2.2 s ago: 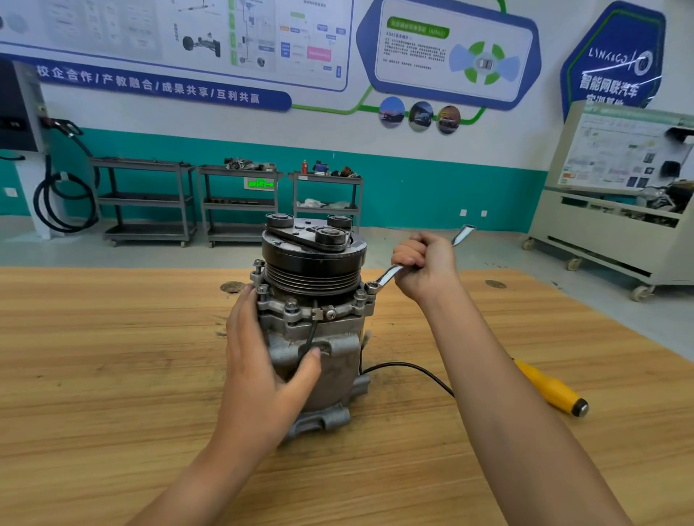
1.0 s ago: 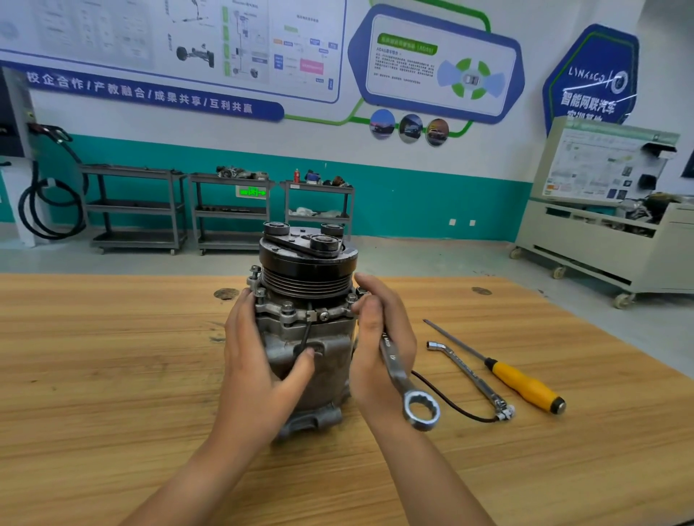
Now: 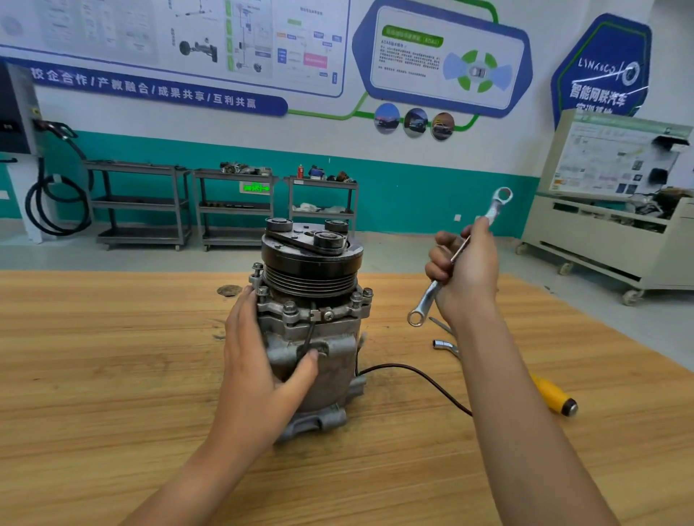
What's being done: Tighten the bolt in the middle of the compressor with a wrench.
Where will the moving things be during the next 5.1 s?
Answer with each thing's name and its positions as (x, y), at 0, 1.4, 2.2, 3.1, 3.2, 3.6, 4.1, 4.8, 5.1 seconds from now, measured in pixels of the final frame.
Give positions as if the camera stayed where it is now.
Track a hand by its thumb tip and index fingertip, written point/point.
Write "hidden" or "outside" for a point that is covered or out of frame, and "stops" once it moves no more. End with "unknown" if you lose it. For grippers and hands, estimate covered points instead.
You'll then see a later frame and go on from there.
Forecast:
silver double-ended ring wrench: (459, 254) (386, 255) (468, 306) (498, 228) (479, 219) (407, 245) (406, 261) (472, 314) (465, 326)
right hand: (482, 216)/(459, 233) (379, 223)/(383, 232) (479, 266)/(457, 272) (514, 175)/(467, 200) (496, 177)/(472, 194) (402, 219)/(411, 226) (401, 239)/(414, 249) (476, 270)/(459, 291) (468, 276)/(442, 301)

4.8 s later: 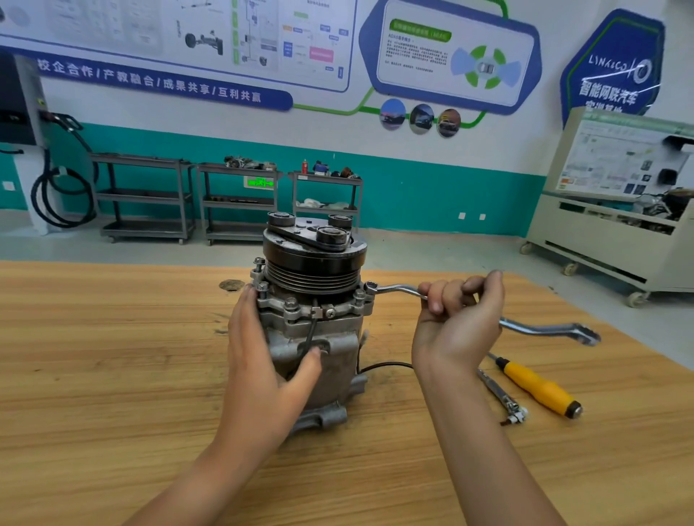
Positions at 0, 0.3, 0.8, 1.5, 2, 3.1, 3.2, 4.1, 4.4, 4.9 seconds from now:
silver double-ended ring wrench: (477, 313) (471, 325) (412, 353) (515, 252) (455, 242) (412, 237) (410, 235) (405, 226) (388, 226) (401, 246)
left hand: (312, 347)/(259, 278) (313, 349)/(256, 279) (314, 348)/(257, 280) (324, 344)/(249, 288) (349, 368)/(283, 297) (237, 300)/(250, 284) (232, 300)/(248, 289) (246, 312)/(249, 289) stops
right hand: (482, 269)/(465, 289) (474, 274)/(448, 300) (411, 287)/(371, 287) (531, 206)/(488, 220) (460, 214)/(457, 219) (405, 201)/(408, 209) (402, 200)/(405, 208) (383, 200)/(368, 181) (365, 205)/(341, 193) (382, 229)/(363, 219)

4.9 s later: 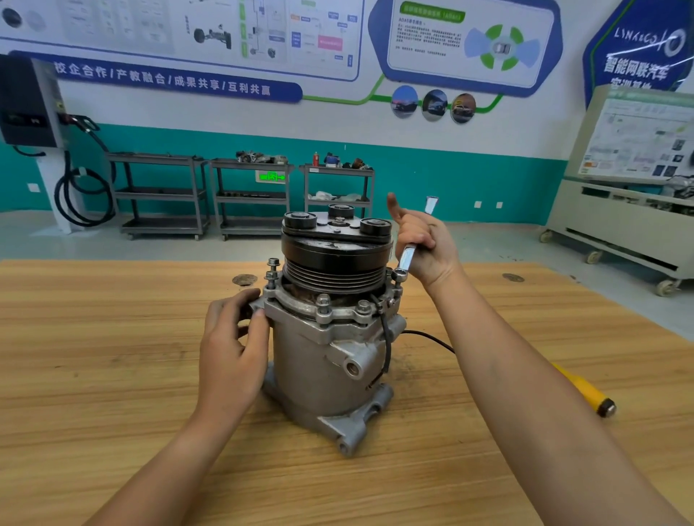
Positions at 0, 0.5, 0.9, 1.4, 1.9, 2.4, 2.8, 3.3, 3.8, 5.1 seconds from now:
silver double-ended ring wrench: (416, 236) (455, 299) (467, 234) (397, 236) (438, 238) (506, 282) (503, 319) (460, 307) (446, 227) (499, 275)
right hand: (396, 220)/(376, 209) (460, 258)/(453, 248) (504, 200)/(463, 200) (389, 199)/(369, 205) (444, 215)/(435, 217) (498, 266)/(515, 255) (469, 275)/(494, 270) (433, 243)/(409, 228) (470, 192)/(452, 206) (491, 255)/(503, 251)

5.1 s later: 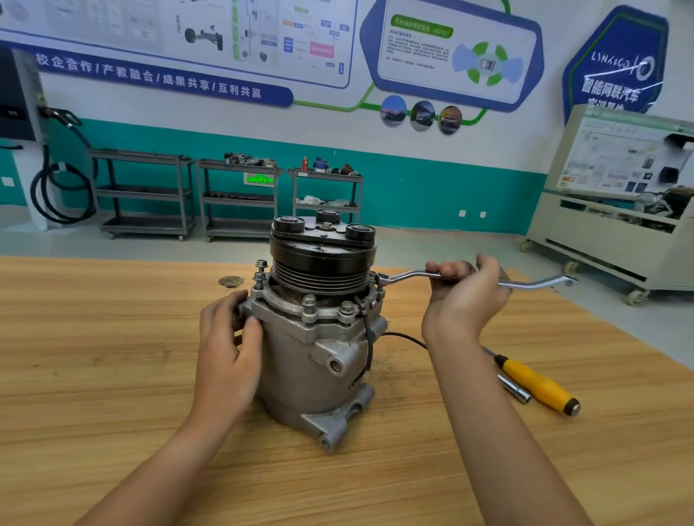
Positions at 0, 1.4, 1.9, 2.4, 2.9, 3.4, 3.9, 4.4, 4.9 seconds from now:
silver double-ended ring wrench: (475, 280) (466, 237) (476, 266) (444, 260) (415, 238) (434, 252) (477, 289) (396, 362) (456, 461)
right hand: (468, 262)/(479, 258) (489, 201)/(474, 216) (506, 207)/(481, 238) (476, 224)/(459, 238) (423, 212)/(411, 215) (446, 229)/(436, 231) (471, 280)/(495, 263) (375, 312)/(366, 289) (424, 486)/(407, 445)

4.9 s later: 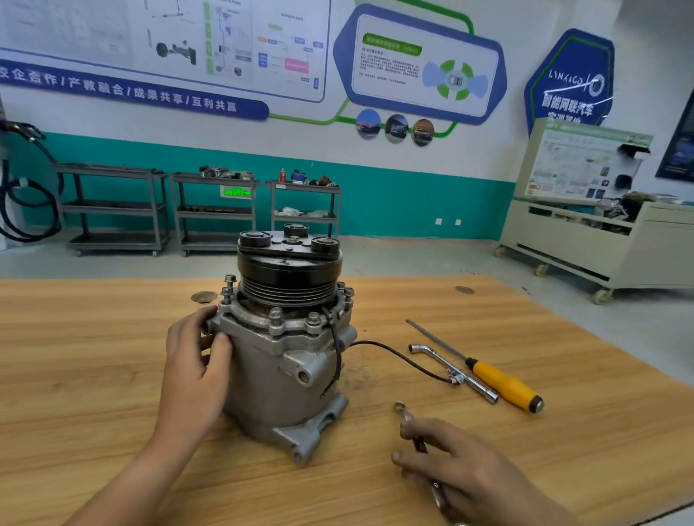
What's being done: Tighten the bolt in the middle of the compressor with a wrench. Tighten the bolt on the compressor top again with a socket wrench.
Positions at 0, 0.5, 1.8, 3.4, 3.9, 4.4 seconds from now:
silver double-ended ring wrench: (426, 464) (419, 389) stops
chrome L-shaped socket wrench: (455, 371) (431, 353) hidden hidden (348, 226) (348, 226)
right hand: (393, 491)/(379, 453) (437, 380)/(419, 372) unknown

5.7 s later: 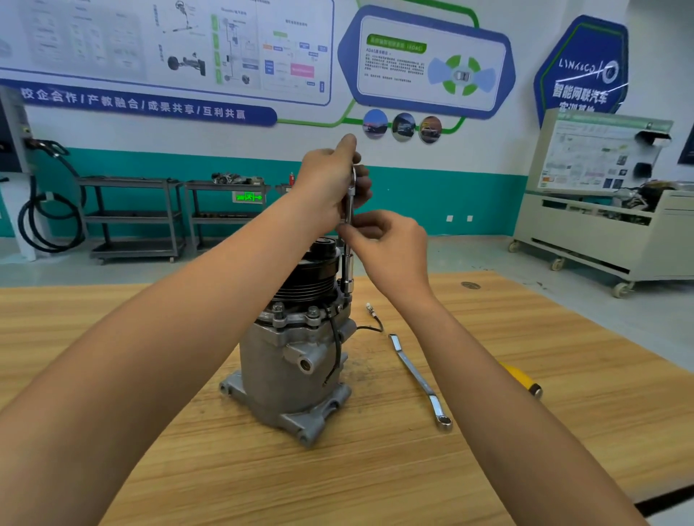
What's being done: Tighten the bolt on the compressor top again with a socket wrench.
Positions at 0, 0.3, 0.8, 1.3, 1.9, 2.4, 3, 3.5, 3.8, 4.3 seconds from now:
chrome L-shaped socket wrench: (348, 226) (345, 227) (353, 229) (348, 228) (349, 229) (348, 227) (349, 228) (354, 250) (351, 260) (353, 231)
left hand: (352, 140)/(361, 158) (371, 152)/(354, 172) (358, 152)/(371, 159) (391, 164)/(377, 176) (368, 153)/(369, 174) (356, 151)/(326, 185) (355, 140)/(369, 173) (403, 149)/(394, 194) (394, 145)/(375, 183) (351, 157)/(369, 173)
right hand: (342, 222)/(344, 225) (346, 224)/(335, 245) (353, 227)/(346, 217) (352, 211)/(347, 226) (350, 220)/(334, 215) (345, 229)/(343, 218) (337, 227)/(337, 216) (341, 233)/(351, 234) (340, 231)/(340, 237) (338, 227)/(343, 254)

